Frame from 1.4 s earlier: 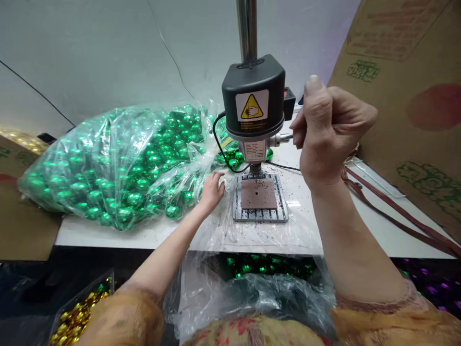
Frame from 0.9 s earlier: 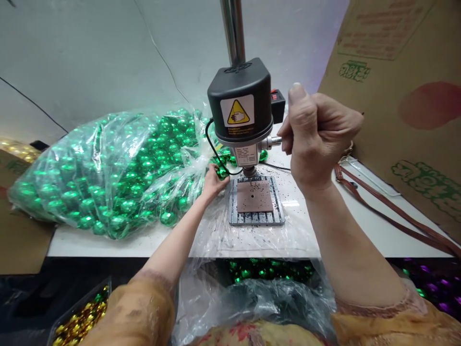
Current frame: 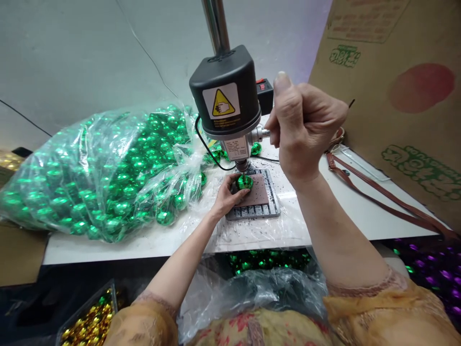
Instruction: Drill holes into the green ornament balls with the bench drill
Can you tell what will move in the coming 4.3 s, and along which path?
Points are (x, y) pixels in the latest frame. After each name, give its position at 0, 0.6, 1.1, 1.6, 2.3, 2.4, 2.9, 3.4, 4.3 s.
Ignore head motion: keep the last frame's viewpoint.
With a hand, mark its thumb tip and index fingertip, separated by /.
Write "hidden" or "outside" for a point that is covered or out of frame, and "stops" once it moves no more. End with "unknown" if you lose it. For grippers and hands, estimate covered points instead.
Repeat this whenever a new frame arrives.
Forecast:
drill press feed lever: (272, 133) (271, 133) (272, 140) (273, 144) (271, 133) (272, 133) (266, 135) (270, 134) (272, 132)
green ornament ball: (245, 183) (248, 185) (248, 185) (248, 185) (244, 194) (249, 224) hidden hidden hidden
green ornament ball: hidden hidden hidden hidden hidden hidden hidden (208, 179) (242, 178)
left hand: (249, 189)/(242, 175) (255, 193)/(245, 178) (255, 193)/(245, 178) (254, 193)/(245, 178) (250, 202)/(238, 188) (256, 234)/(246, 214) (211, 186)/(217, 181) (212, 181)/(209, 170) (246, 178)/(240, 168)
right hand: (281, 74)/(267, 130) (278, 90)/(271, 144) (284, 121)/(277, 160) (280, 143)/(281, 173) (268, 57)/(269, 119) (276, 61)/(268, 117) (274, 64)/(265, 124) (276, 68)/(267, 126) (278, 66)/(270, 126)

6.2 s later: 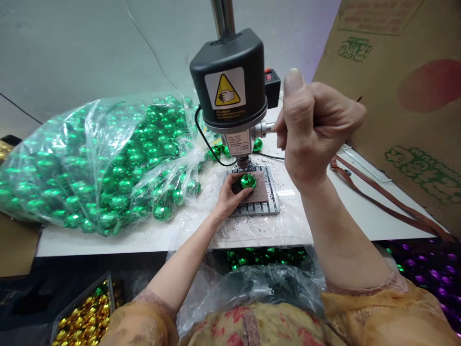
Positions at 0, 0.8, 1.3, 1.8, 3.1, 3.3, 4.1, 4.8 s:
drill press feed lever: (278, 128) (278, 138) (277, 141) (278, 125) (274, 122) (277, 123) (280, 125) (280, 133)
green ornament ball: (248, 182) (248, 183) (247, 182) (253, 248) hidden hidden hidden hidden
green ornament ball: hidden hidden hidden hidden (219, 186) (231, 183) (245, 181) (248, 182)
left hand: (252, 188)/(245, 176) (253, 188)/(245, 176) (252, 189)/(244, 176) (261, 257)/(256, 238) (223, 190)/(218, 174) (233, 182)/(230, 174) (247, 183)/(242, 172) (250, 188)/(243, 175)
right hand: (301, 65)/(279, 133) (288, 132)/(285, 169) (278, 151)/(284, 179) (289, 38)/(275, 113) (287, 50)/(276, 122) (294, 54)/(277, 121) (294, 56)/(278, 121) (294, 112)/(280, 157)

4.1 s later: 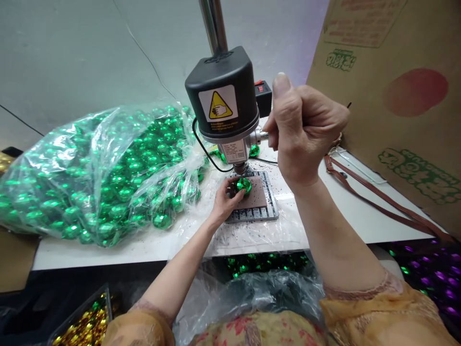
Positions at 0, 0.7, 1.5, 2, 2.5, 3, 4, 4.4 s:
green ornament ball: hidden hidden hidden hidden (213, 176) (235, 192) (243, 187) (246, 187)
left hand: (245, 189)/(240, 178) (249, 193)/(241, 181) (246, 199)/(235, 189) (210, 184)/(213, 183) (215, 175)/(215, 167) (238, 196)/(232, 183) (251, 192)/(245, 178) (252, 194)/(242, 179)
right hand: (278, 75)/(269, 132) (282, 124)/(273, 164) (273, 67)/(264, 125) (277, 69)/(266, 129) (271, 69)/(268, 133) (277, 77)/(269, 135) (273, 77)/(267, 133) (270, 72)/(266, 128)

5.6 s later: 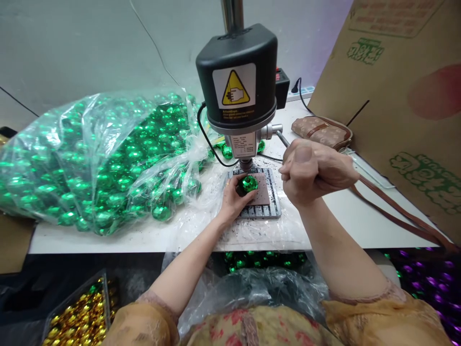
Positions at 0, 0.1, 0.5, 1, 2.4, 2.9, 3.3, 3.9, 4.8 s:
drill press feed lever: (285, 142) (284, 143) (289, 128) (286, 127) (293, 128) (291, 129) (290, 130) (288, 139) (287, 141)
green ornament ball: hidden hidden hidden hidden (238, 178) (246, 182) (249, 184) stops
left hand: (256, 190)/(247, 175) (256, 190)/(247, 175) (253, 193)/(242, 182) (220, 186)/(225, 182) (241, 182)/(235, 168) (252, 188)/(244, 172) (254, 193)/(247, 175) stops
right hand: (295, 146)/(294, 178) (290, 153)/(290, 183) (307, 35)/(288, 119) (315, 30)/(286, 116) (319, 50)/(287, 129) (313, 59)/(287, 129) (306, 77)/(290, 141) (308, 122)/(293, 166) (297, 142)/(293, 178)

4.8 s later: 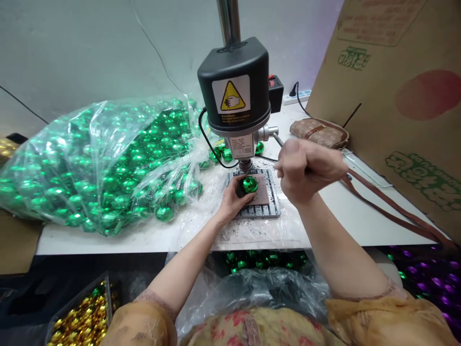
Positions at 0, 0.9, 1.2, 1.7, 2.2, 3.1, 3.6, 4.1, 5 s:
drill press feed lever: (279, 142) (275, 132) (275, 131) (278, 132) (281, 131) (282, 124) (283, 122) (282, 134) (279, 141)
green ornament ball: hidden hidden hidden (214, 179) (239, 185) (242, 185) (247, 185) stops
left hand: (256, 193)/(247, 177) (215, 169)/(219, 163) (220, 163)/(221, 153) (210, 174)/(211, 167) (240, 186)/(235, 177) (246, 186)/(240, 177) (254, 188)/(247, 175) stops
right hand: (287, 143)/(287, 176) (291, 75)/(280, 135) (290, 74)/(278, 135) (295, 74)/(283, 136) (291, 85)/(280, 138) (288, 39)/(277, 104) (285, 29)/(277, 96) (289, 106)/(279, 155) (290, 140)/(289, 175)

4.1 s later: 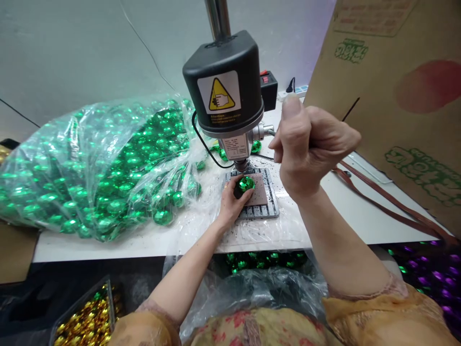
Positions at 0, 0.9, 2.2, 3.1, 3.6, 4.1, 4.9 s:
green ornament ball: hidden hidden hidden hidden (204, 178) (229, 187) (241, 184)
left hand: (252, 189)/(245, 175) (252, 189)/(245, 175) (219, 198)/(222, 193) (198, 168)/(202, 160) (210, 177)/(209, 168) (225, 181)/(227, 174) (248, 188)/(240, 174)
right hand: (282, 102)/(274, 156) (285, 140)/(285, 176) (289, 57)/(271, 128) (293, 53)/(271, 128) (298, 53)/(271, 129) (291, 69)/(272, 130) (294, 64)/(275, 134)

